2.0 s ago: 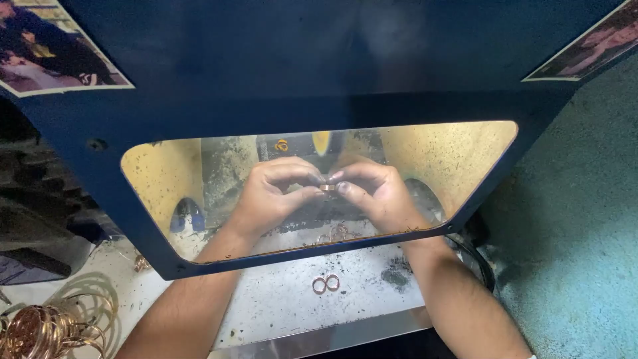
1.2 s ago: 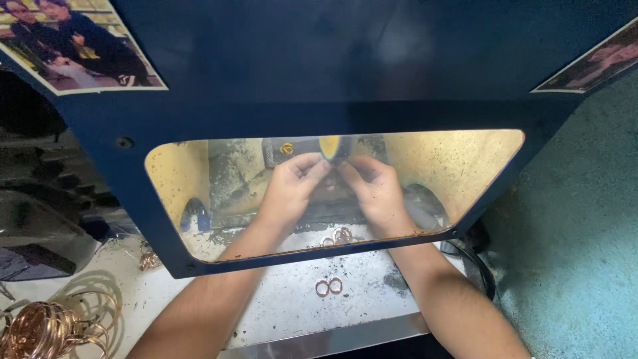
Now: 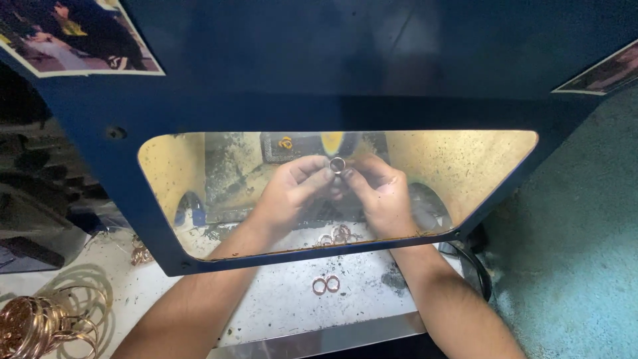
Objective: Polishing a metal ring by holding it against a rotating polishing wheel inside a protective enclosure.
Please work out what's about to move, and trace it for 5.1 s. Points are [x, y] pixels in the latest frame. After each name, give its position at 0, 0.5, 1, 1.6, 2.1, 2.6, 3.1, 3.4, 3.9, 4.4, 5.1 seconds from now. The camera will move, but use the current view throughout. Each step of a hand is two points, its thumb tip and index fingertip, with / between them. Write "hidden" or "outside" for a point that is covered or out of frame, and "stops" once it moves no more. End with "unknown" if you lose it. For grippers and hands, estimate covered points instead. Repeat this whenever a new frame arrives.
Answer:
rose gold metal ring: [338, 165] [331, 161] [332, 160] [340, 180] [337, 170] [332, 170] [335, 165] [328, 156] [329, 156] [340, 162] [340, 180]
left hand: [338, 171]/[344, 170] [331, 162]/[340, 166] [331, 161]/[337, 166] [340, 189]/[342, 188] [334, 175]/[331, 157] [332, 173]/[335, 165] [340, 167]/[344, 164] [329, 153]/[337, 153] [329, 156]/[338, 157] [337, 162]/[349, 169] [336, 178]/[342, 182]
right hand: [340, 170]/[337, 170] [344, 159]/[339, 162] [340, 160]/[336, 164] [344, 181]/[343, 177] [339, 179]/[342, 175] [332, 171]/[337, 162] [337, 168]/[336, 163] [333, 158]/[329, 161] [334, 160]/[332, 164] [339, 169]/[338, 166] [341, 188]/[343, 183]

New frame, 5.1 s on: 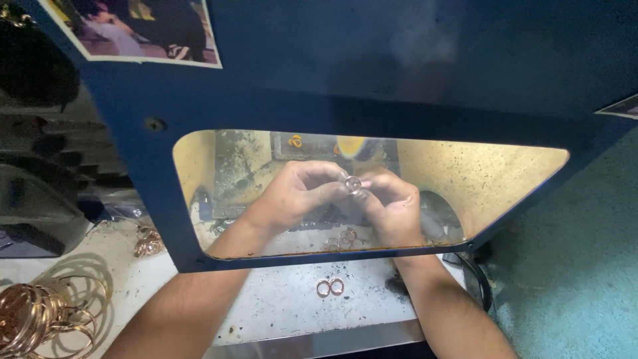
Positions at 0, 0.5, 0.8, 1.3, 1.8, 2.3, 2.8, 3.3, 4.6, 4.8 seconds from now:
rose gold metal ring: [353, 183] [351, 177] [345, 162] [353, 176] [335, 175] [325, 170] [324, 168] [336, 177] [352, 184] [354, 183]
left hand: [351, 181]/[356, 185] [353, 178]/[362, 185] [345, 158]/[355, 168] [346, 178]/[353, 173] [334, 178]/[334, 179] [322, 168]/[324, 171] [322, 167]/[324, 168] [335, 175]/[333, 177] [350, 185]/[355, 182] [352, 188]/[356, 185]
right hand: [353, 191]/[355, 186] [354, 181]/[352, 179] [347, 165]/[343, 165] [356, 183]/[359, 176] [337, 184]/[342, 166] [338, 175]/[338, 154] [342, 169]/[339, 154] [333, 182]/[340, 166] [353, 183]/[358, 173] [354, 180]/[356, 172]

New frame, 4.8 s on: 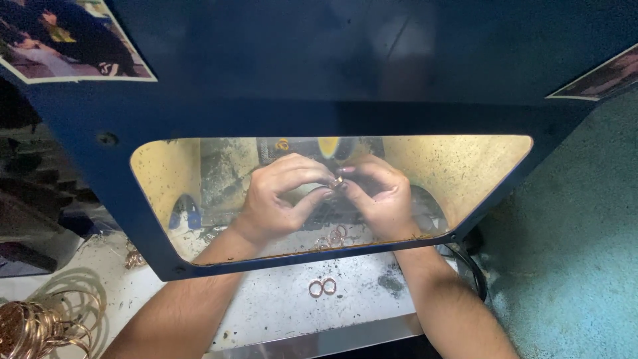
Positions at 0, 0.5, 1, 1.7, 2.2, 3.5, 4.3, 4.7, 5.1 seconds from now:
rose gold metal ring: [338, 182] [328, 163] [326, 160] [341, 173] [330, 160] [341, 180] [335, 163] [334, 163] [340, 183]
left hand: [335, 186]/[337, 183] [321, 162]/[327, 156] [320, 159]/[323, 153] [334, 175]/[338, 172] [327, 162]/[328, 152] [334, 177]/[339, 172] [334, 161]/[342, 165] [334, 160]/[343, 164] [335, 178]/[342, 176]
right hand: [339, 179]/[341, 170] [331, 159]/[331, 161] [327, 160]/[328, 166] [342, 172]/[345, 171] [332, 165]/[334, 165] [339, 183]/[345, 178] [334, 165]/[337, 160] [334, 165]/[337, 162] [336, 190]/[343, 186]

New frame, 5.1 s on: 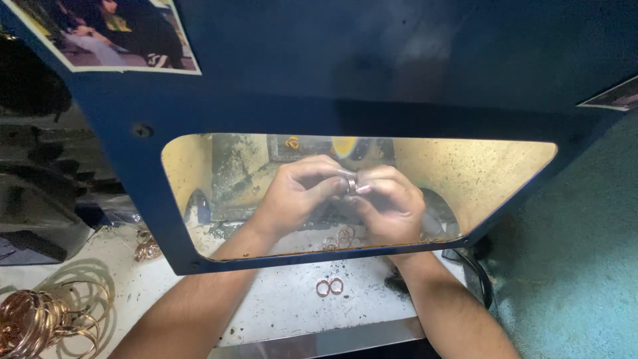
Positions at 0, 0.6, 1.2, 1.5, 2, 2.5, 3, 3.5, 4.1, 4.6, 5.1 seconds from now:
rose gold metal ring: [352, 184] [354, 180] [343, 162] [345, 161] [355, 172] [359, 180] [355, 180] [350, 177] [341, 160] [345, 163] [355, 181]
left hand: [347, 178]/[353, 177] [348, 186]/[348, 175] [342, 166]/[339, 163] [342, 165]/[340, 163] [355, 180]/[354, 178] [355, 192]/[355, 185] [356, 189]/[354, 185] [347, 184]/[345, 171] [339, 161]/[339, 156] [345, 167]/[345, 161] [351, 185]/[352, 182]
right hand: [348, 191]/[354, 188] [356, 173]/[356, 171] [342, 158]/[334, 166] [344, 158]/[335, 163] [355, 164]/[349, 168] [360, 176]/[360, 177] [361, 176]/[357, 170] [355, 176]/[356, 170] [343, 158]/[338, 163] [348, 164]/[348, 165] [357, 176]/[355, 174]

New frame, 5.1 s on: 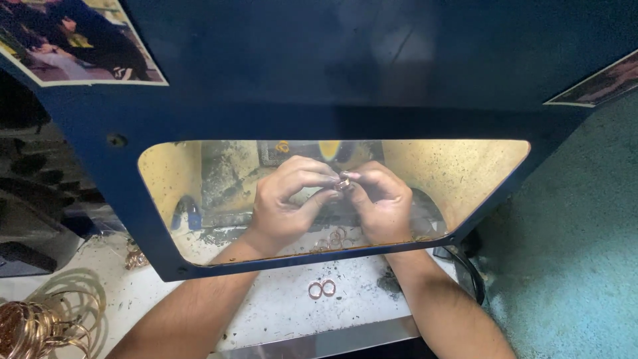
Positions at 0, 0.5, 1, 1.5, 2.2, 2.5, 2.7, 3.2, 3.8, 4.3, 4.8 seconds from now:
rose gold metal ring: [343, 183] [333, 169] [325, 160] [331, 162] [330, 166] [325, 159] [329, 167] [330, 160] [333, 164] [333, 168] [325, 158]
left hand: [339, 188]/[339, 185] [332, 175]/[332, 170] [328, 168]/[324, 167] [331, 164]/[334, 159] [329, 165]/[330, 161] [329, 165]/[328, 161] [332, 176]/[326, 165] [331, 159]/[335, 158] [331, 167]/[330, 160] [334, 180]/[332, 169] [328, 167]/[324, 165]
right hand: [346, 178]/[344, 176] [336, 173]/[334, 166] [326, 157]/[320, 166] [328, 164]/[328, 158] [329, 168]/[329, 158] [326, 161]/[321, 161] [335, 167]/[334, 162] [324, 162]/[322, 159] [333, 164]/[330, 161] [337, 166]/[337, 163] [326, 160]/[321, 158]

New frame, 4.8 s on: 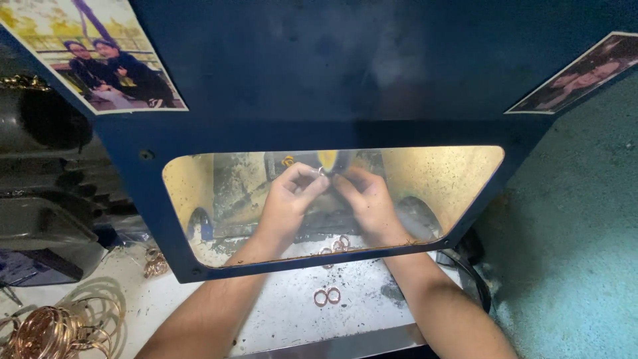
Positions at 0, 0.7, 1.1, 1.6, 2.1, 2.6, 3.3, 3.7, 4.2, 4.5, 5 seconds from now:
rose gold metal ring: [326, 173] [327, 172] [331, 188] [333, 181] [330, 173] [334, 178] [331, 179] [330, 184] [335, 180] stops
left hand: [328, 181]/[325, 180] [326, 171]/[330, 170] [336, 191]/[332, 188] [331, 186]/[330, 178] [333, 174]/[334, 171] [334, 181]/[333, 176] [331, 180]/[331, 176] [329, 187]/[326, 179] [334, 180]/[336, 176] stops
right hand: [326, 175]/[322, 173] [324, 173]/[326, 170] [338, 192]/[336, 187] [334, 191]/[339, 176] [332, 172]/[328, 173] [334, 179]/[337, 172] [332, 180]/[335, 173] [331, 183]/[333, 176] [330, 179]/[330, 175] stops

